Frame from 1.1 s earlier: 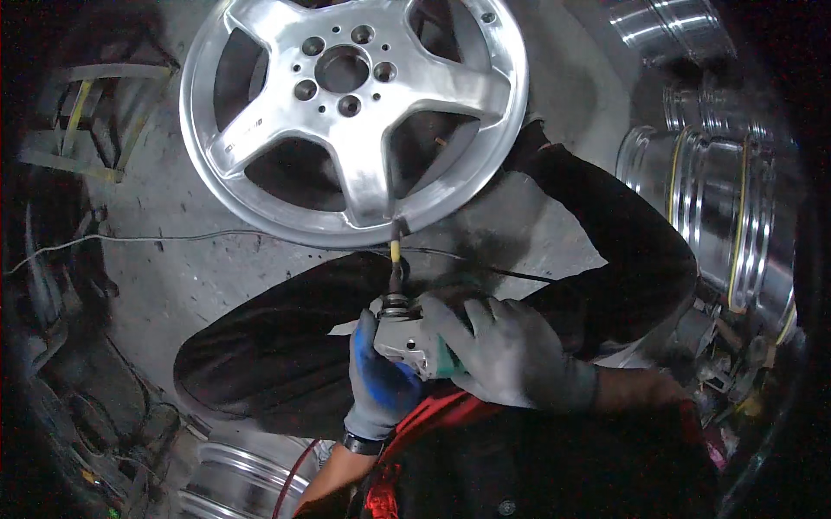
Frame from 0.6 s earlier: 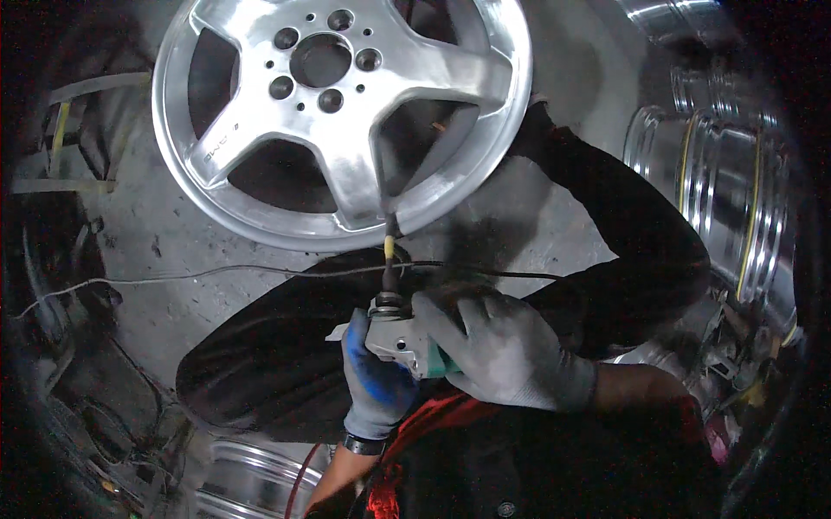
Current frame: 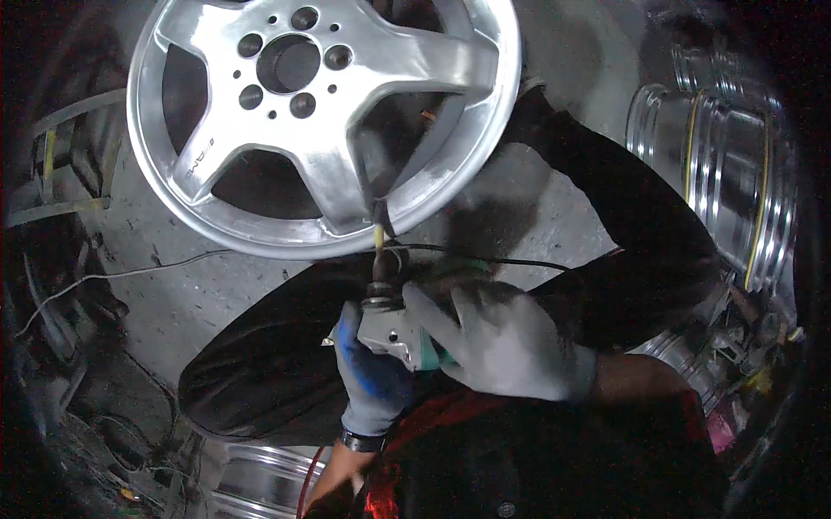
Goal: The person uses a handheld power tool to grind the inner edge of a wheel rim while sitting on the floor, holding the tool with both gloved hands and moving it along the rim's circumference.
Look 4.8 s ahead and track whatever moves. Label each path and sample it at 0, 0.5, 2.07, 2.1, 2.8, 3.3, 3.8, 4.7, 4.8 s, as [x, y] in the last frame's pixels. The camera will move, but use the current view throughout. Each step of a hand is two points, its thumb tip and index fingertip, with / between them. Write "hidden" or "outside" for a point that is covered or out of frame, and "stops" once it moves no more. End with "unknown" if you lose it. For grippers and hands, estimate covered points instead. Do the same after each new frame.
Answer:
green and gray angle grinder: [399, 336] [410, 315] [452, 288] [451, 288] [463, 279] [448, 286] [413, 312] [395, 320] [399, 325]
left hand: [339, 304]/[389, 282] [350, 285]/[391, 264] [422, 288]/[398, 257] [441, 289]/[398, 256] [453, 283]/[407, 245] [421, 273]/[424, 244] [347, 292]/[385, 266] [338, 295]/[376, 273] [340, 302]/[377, 279]
right hand: [451, 349]/[416, 290] [463, 324]/[438, 266] [478, 321]/[449, 234] [478, 318]/[450, 231] [495, 309]/[463, 227] [489, 314]/[452, 230] [456, 334]/[428, 259] [449, 332]/[417, 271] [450, 331]/[418, 272]

